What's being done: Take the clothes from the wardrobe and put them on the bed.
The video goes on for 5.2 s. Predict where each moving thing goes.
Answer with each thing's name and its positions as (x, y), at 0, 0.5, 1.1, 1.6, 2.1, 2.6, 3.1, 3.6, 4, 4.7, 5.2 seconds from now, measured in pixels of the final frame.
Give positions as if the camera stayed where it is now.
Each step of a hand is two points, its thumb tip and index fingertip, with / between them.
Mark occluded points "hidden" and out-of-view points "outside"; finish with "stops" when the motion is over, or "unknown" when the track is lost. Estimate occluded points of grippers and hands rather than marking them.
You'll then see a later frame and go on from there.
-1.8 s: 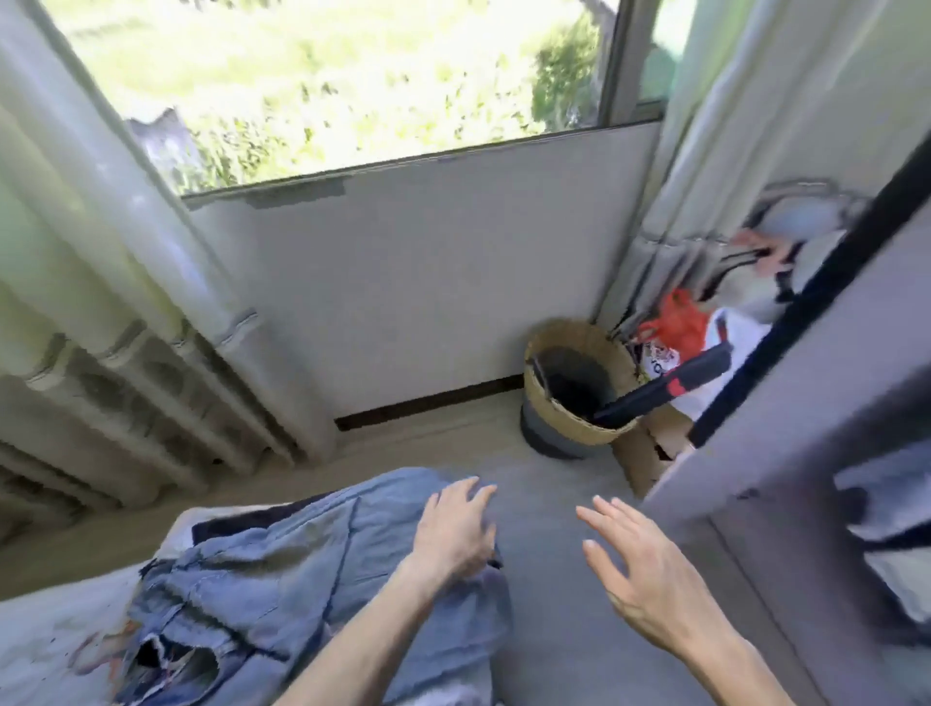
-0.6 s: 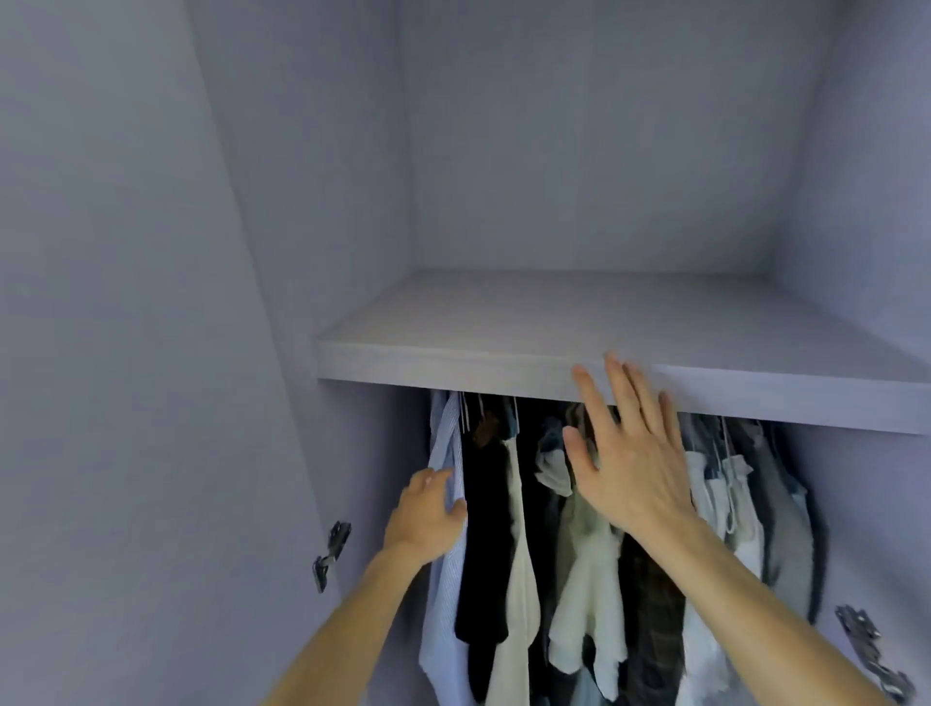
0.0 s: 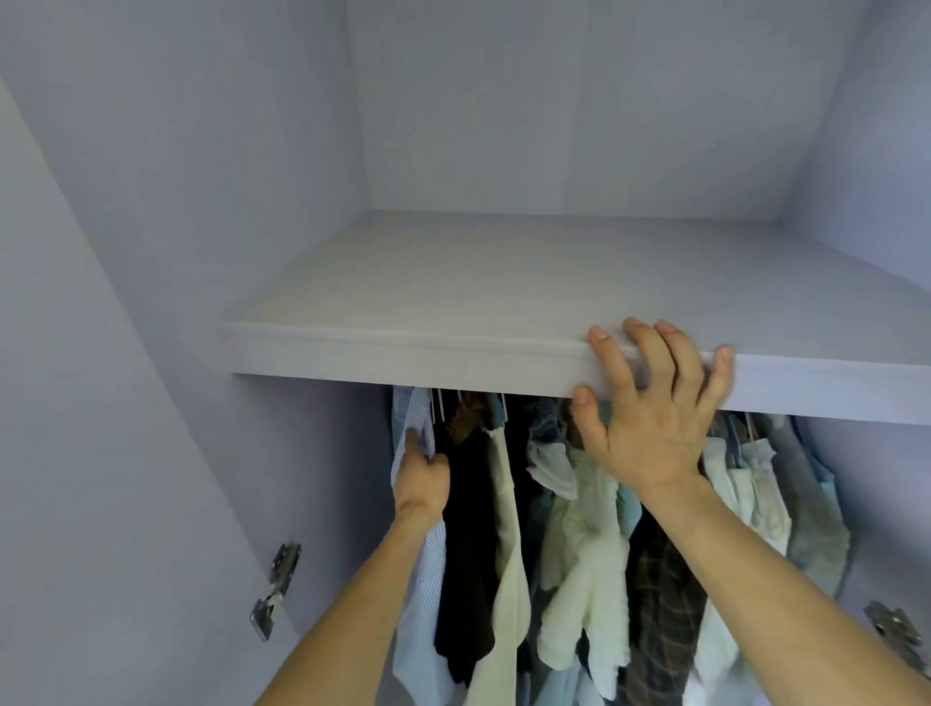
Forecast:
blue striped shirt on pink hanger: (422, 582) (401, 603) (385, 592) outside outside hidden hidden hidden hidden hidden hidden
left hand: (434, 457)/(407, 427) (411, 435)/(412, 437) (378, 470)/(358, 439) outside unknown
right hand: (587, 374)/(607, 322) (589, 376)/(606, 323) (589, 386)/(616, 322) (406, 656)/(405, 587) outside unknown

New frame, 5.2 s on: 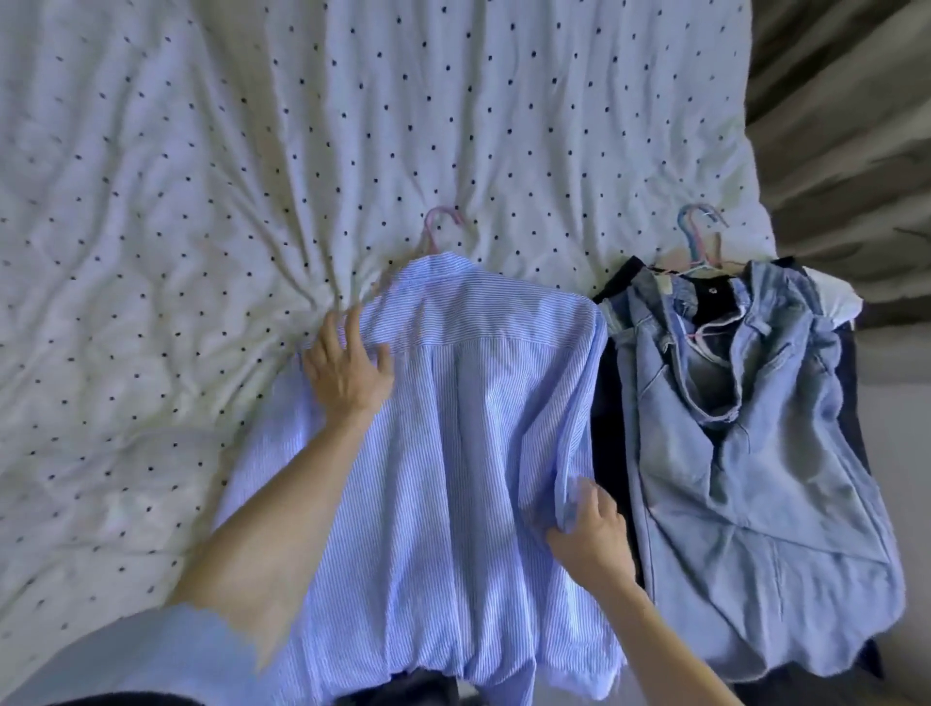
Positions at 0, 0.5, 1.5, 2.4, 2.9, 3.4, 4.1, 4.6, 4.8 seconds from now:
blue striped shirt on pink hanger: (444, 480) (423, 572) (457, 640) stops
left hand: (385, 351)/(357, 317) (258, 704)/(215, 680) outside unknown
right hand: (540, 528)/(575, 482) (542, 685)/(591, 617) outside unknown

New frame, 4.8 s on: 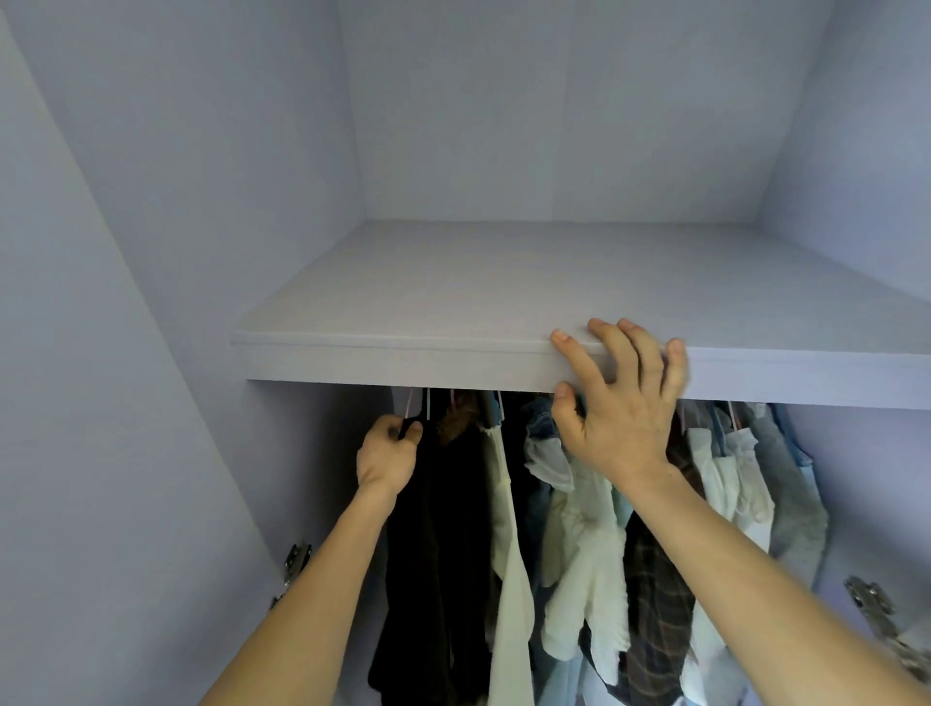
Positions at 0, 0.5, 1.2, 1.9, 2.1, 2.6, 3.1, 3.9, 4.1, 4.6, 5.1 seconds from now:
plain black top on pink wire hanger: (412, 582) (426, 567) outside hidden hidden hidden hidden hidden hidden hidden hidden
left hand: (417, 421)/(408, 420) (396, 422)/(403, 429) outside unknown
right hand: (571, 371)/(566, 324) (573, 381)/(572, 324) outside/(283, 698) unknown

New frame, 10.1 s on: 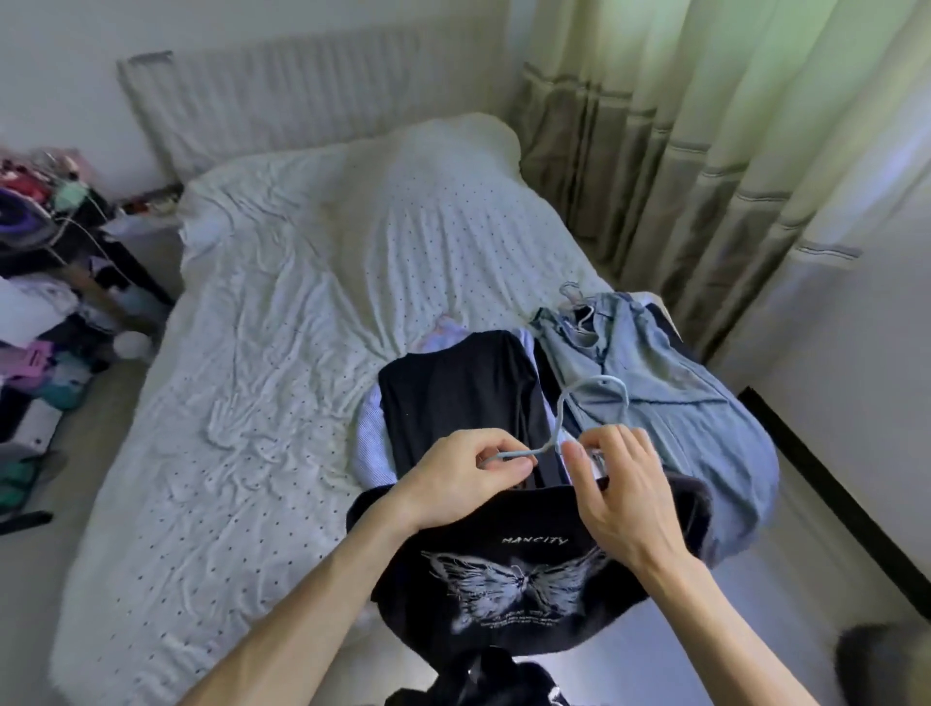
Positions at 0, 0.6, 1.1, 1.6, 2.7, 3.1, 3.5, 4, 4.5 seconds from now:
black butterfly T-shirt on blue hanger: (509, 582) (497, 412) (476, 379) (463, 401) (468, 427) stops
left hand: (534, 461)/(535, 468) (463, 248)/(463, 255) (429, 266)/(428, 274) (430, 316)/(427, 325) (446, 392)/(437, 383) (519, 413)/(526, 414) (750, 508)/(762, 505) outside unknown
right hand: (571, 444)/(580, 454) (582, 376)/(587, 359) (546, 344)/(559, 349) (528, 348)/(532, 354) (526, 405)/(529, 407) (579, 398)/(570, 397) (847, 591)/(846, 575) outside unknown

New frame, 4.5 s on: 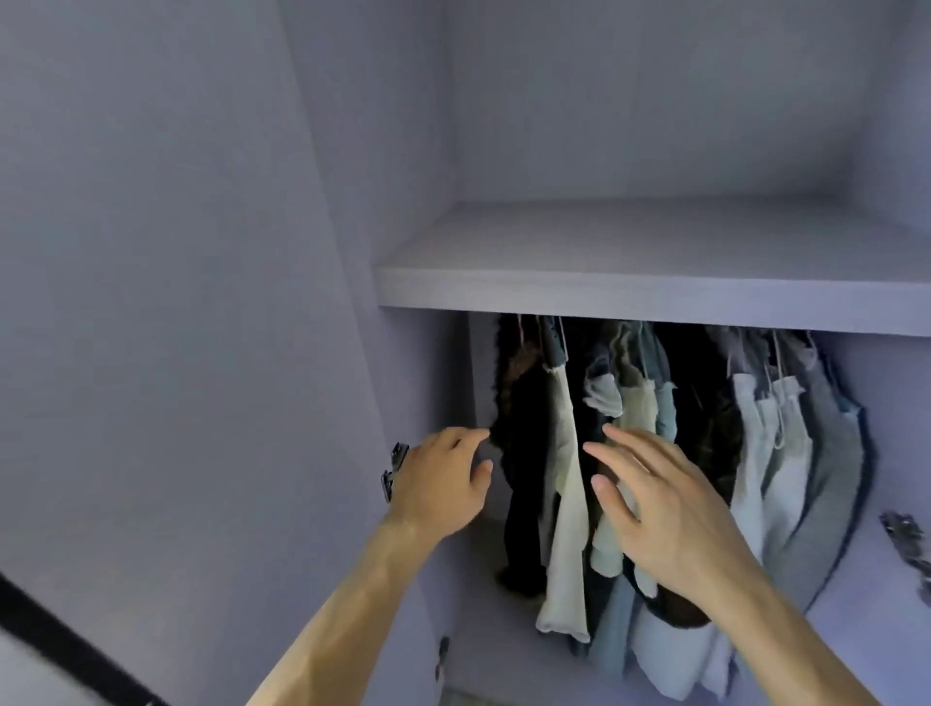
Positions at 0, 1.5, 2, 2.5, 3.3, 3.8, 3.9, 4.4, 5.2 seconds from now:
black fur-collared top on pink hanger: (524, 459) (530, 438) (535, 437) (516, 512) outside hidden hidden hidden hidden
left hand: (486, 457)/(485, 425) (532, 354)/(527, 343) (533, 344)/(528, 321) (489, 471)/(487, 437) outside unknown
right hand: (604, 477)/(591, 448) (617, 294)/(619, 255) (620, 292)/(620, 256) (533, 424)/(544, 391) outside unknown

